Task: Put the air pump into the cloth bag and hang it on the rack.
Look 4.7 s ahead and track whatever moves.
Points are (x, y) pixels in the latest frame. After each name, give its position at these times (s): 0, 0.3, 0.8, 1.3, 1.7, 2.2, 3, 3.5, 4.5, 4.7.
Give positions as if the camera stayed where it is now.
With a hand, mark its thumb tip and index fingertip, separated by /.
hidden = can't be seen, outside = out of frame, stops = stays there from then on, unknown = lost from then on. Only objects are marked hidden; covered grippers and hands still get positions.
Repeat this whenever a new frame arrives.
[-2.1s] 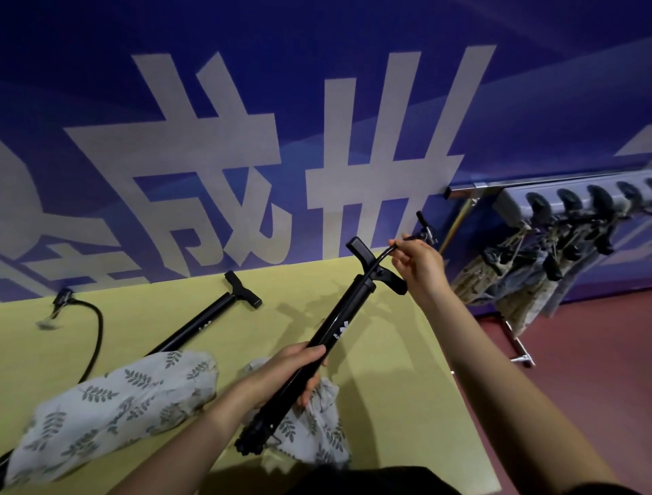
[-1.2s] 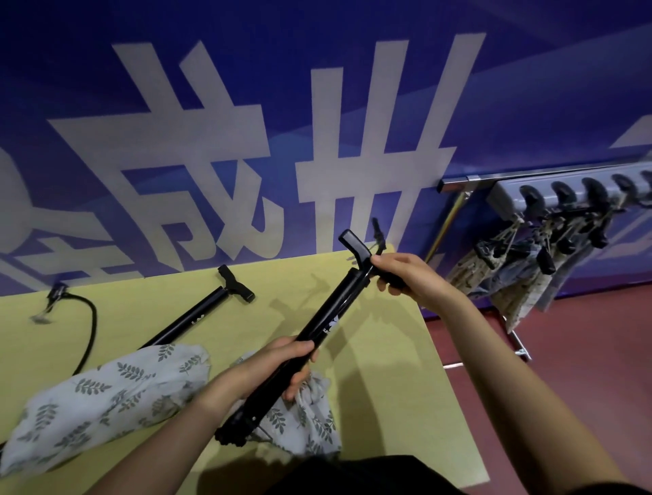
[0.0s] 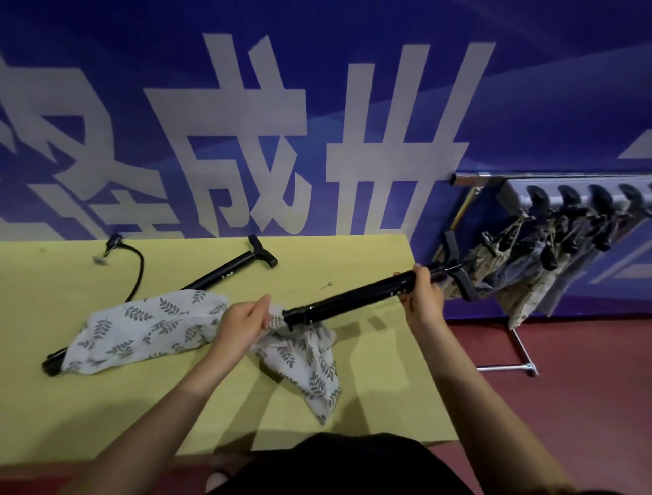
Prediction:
black air pump: (372, 293) (361, 296) (340, 309) (352, 303) (362, 286) (387, 285) (360, 272) (327, 288) (305, 280) (298, 279)
leaf-print cloth drawstring bag: (303, 362) (303, 362) (303, 362) (303, 362) (303, 362) (301, 356) (294, 344) (284, 343) (285, 340) (291, 333)
left hand: (268, 295)/(267, 325) (262, 307)/(280, 327) (259, 313)/(276, 322) (289, 311)/(293, 327) (291, 298)/(297, 311) (280, 312)/(280, 339) (284, 275)/(293, 274) (271, 271)/(279, 268) (256, 223)/(288, 239) (279, 222)/(301, 237)
right hand: (413, 267)/(407, 272) (404, 270)/(399, 276) (376, 289)/(374, 286) (336, 304)/(324, 308) (333, 286)/(329, 285) (361, 286)/(361, 288) (330, 279)/(327, 274) (300, 311)/(297, 305) (295, 293)/(291, 278) (293, 300)/(294, 292)

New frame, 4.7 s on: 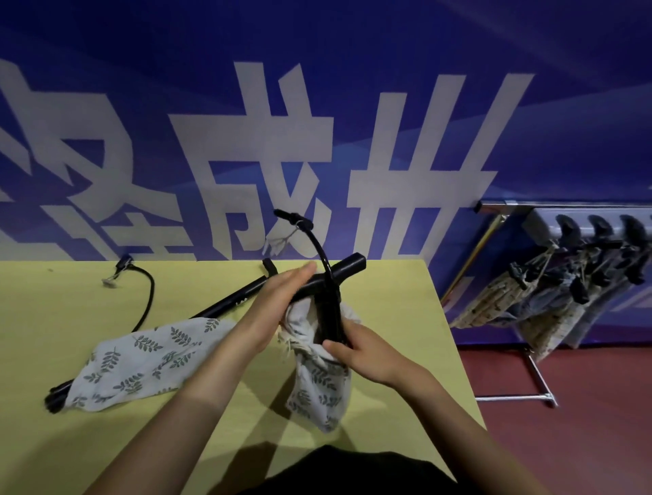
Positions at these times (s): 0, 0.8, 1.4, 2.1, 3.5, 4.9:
black air pump: (329, 318) (321, 326) (309, 328) (313, 331) (328, 316) (318, 335)
leaf-print cloth drawstring bag: (318, 376) (309, 377) (307, 371) (310, 371) (318, 362) (299, 404)
left hand: (314, 261)/(334, 275) (312, 295)/(315, 282) (304, 291)/(304, 276) (309, 302)/(319, 301) (283, 322)/(286, 327) (315, 277)/(334, 258)
right hand: (322, 340)/(320, 329) (337, 341)/(337, 350) (370, 315)/(360, 304) (380, 293)/(375, 305) (346, 283)/(342, 264) (333, 287)/(325, 289)

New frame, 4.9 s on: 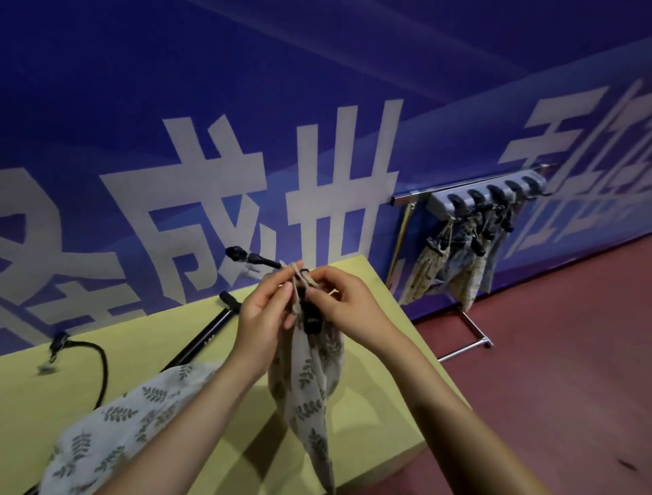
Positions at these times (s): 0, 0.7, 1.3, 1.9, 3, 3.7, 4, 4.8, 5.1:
black air pump: (312, 318) (570, 275) (549, 238) (575, 198) (559, 204) (572, 209) hidden hidden hidden
leaf-print cloth drawstring bag: (308, 383) (524, 333) (523, 298) (535, 245) (517, 254) (511, 258) (511, 258) hidden hidden
leaf-print cloth drawstring bag: (122, 429) (122, 429) (122, 429) (122, 429) (122, 429) (122, 429) (122, 429) (137, 433) (172, 447)
left hand: (290, 283)/(302, 264) (529, 258)/(529, 264) (515, 231)/(525, 232) (544, 200)/(552, 200) (532, 198)/(526, 195) (459, 291)/(479, 293) (395, 318)/(407, 316) (178, 384)/(160, 396) (193, 420)/(193, 425)
right hand: (307, 286)/(301, 290) (527, 237)/(536, 249) (539, 217)/(544, 223) (560, 185)/(568, 185) (530, 207)/(528, 208) (484, 279)/(494, 282) (428, 288)/(433, 292) (243, 347)/(237, 354) (219, 352)/(217, 359)

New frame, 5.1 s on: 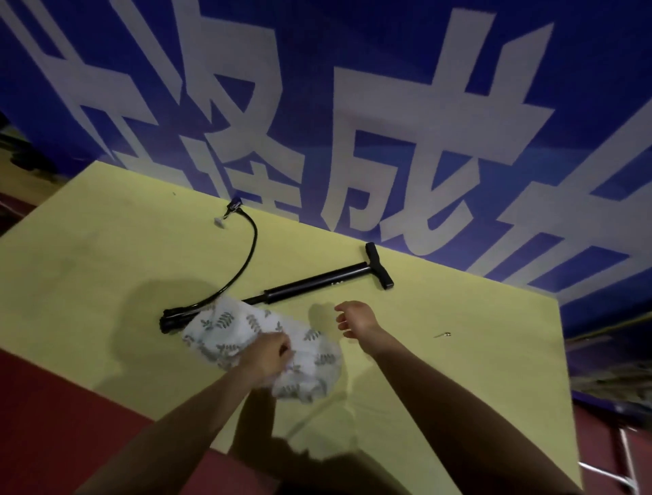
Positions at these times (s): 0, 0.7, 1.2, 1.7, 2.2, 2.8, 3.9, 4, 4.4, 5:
leaf-print cloth drawstring bag: (265, 347) (265, 373) (290, 313) (371, 352) (423, 348) (434, 393) (398, 322) (397, 327) (372, 386) (386, 402)
left hand: (290, 349)/(287, 352) (223, 321)/(220, 321) (278, 292)/(270, 286) (334, 267)/(362, 274) (371, 252)/(410, 259) (374, 312)/(387, 316) (362, 276)/(376, 277) (361, 280)/(376, 278) (333, 305)/(347, 310) (345, 354)/(341, 338)
right hand: (340, 310)/(335, 314) (268, 328)/(275, 339) (296, 278)/(290, 287) (410, 348)/(410, 370) (430, 366)/(408, 353) (425, 322)/(403, 330) (391, 334)/(384, 334) (382, 346)/(381, 350) (438, 343)/(422, 331) (440, 346)/(412, 337)

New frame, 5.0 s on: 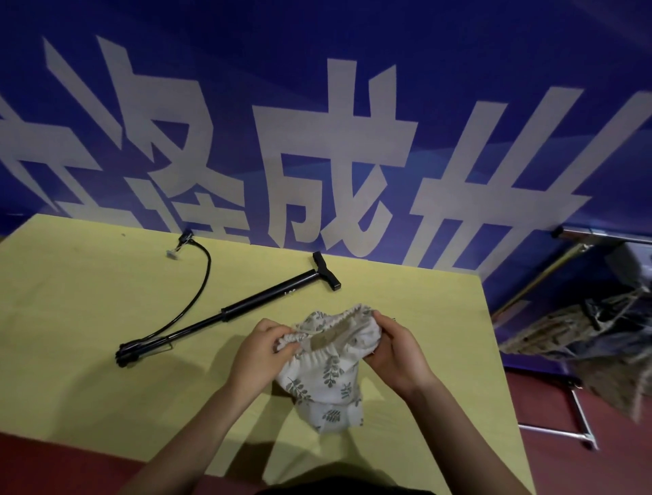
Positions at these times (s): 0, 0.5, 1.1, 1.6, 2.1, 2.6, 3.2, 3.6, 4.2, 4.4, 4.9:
black air pump: (234, 310) (234, 310) (234, 310) (234, 310) (234, 310) (234, 310) (234, 310) (234, 310) (237, 309) (237, 310) (240, 284)
leaf-print cloth drawstring bag: (328, 367) (317, 341) (316, 333) (316, 333) (328, 342) (351, 375) (331, 367) (310, 355) (290, 351) stops
left hand: (296, 343)/(293, 330) (297, 300)/(305, 299) (302, 294)/(320, 299) (306, 297)/(321, 297) (327, 310)/(348, 314) (325, 355)/(339, 343) (292, 344)/(312, 340) (222, 321)/(233, 317) (170, 327)/(170, 327) (165, 327)/(165, 331) (145, 298)/(141, 302)
right hand: (370, 316)/(347, 313) (372, 338)/(377, 352) (394, 324)/(396, 308) (384, 334)/(390, 333) (347, 332)/(343, 345) (376, 373)/(374, 389) (350, 380)/(347, 389) (321, 342)/(321, 352) (274, 283)/(278, 300) (270, 284)/(283, 296) (287, 260)/(286, 265)

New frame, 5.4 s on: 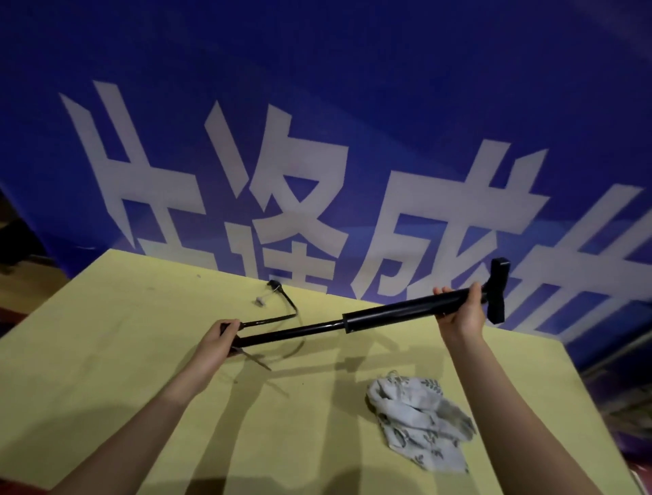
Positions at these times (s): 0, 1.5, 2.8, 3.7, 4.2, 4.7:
black air pump: (362, 320) (355, 282) (340, 328) (316, 349) (316, 374) (309, 390)
left hand: (237, 322)/(241, 326) (262, 264)/(275, 266) (324, 328)/(337, 329) (323, 296)/(331, 314) (330, 321)/(335, 337) (331, 332)/(343, 363)
right hand: (472, 283)/(456, 287) (430, 259)/(412, 261) (409, 257)/(399, 266) (360, 275)/(348, 284) (400, 283)/(393, 294) (338, 296)/(338, 307)

